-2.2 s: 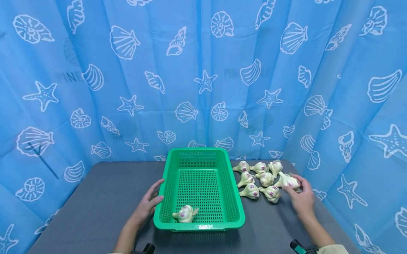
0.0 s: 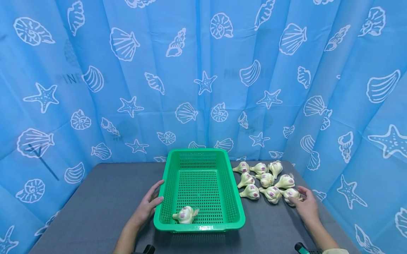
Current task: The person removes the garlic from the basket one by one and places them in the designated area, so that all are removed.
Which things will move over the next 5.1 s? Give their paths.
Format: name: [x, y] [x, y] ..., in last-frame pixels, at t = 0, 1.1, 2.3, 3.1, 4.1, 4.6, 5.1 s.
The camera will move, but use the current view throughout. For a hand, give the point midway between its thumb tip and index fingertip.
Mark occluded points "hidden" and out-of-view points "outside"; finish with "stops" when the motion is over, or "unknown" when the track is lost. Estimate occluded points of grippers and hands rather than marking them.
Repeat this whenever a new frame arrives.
right hand: [300, 193] [304, 183] [281, 171] [256, 171] [222, 176] [210, 183] [196, 190]

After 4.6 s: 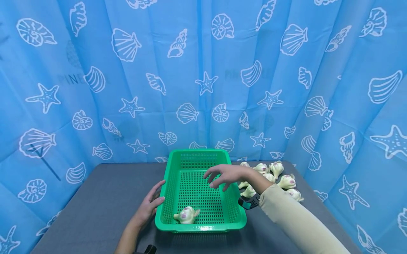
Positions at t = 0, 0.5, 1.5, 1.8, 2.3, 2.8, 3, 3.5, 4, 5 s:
white garlic bulb with purple marks: [187, 215] [187, 215] [187, 215] [186, 217] [188, 215] [189, 205] [190, 201] [194, 191] [200, 179] [229, 171]
right hand: [211, 183] [197, 190] [182, 214] [182, 217] [185, 219] [186, 207] [187, 202] [192, 192] [199, 178] [229, 170]

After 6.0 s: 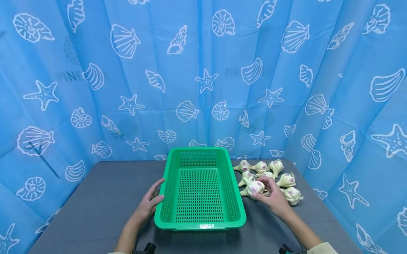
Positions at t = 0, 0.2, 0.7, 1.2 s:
white garlic bulb with purple marks: [256, 188] [257, 194] [260, 203] [261, 206]
right hand: [258, 186] [260, 192] [263, 198] [263, 202]

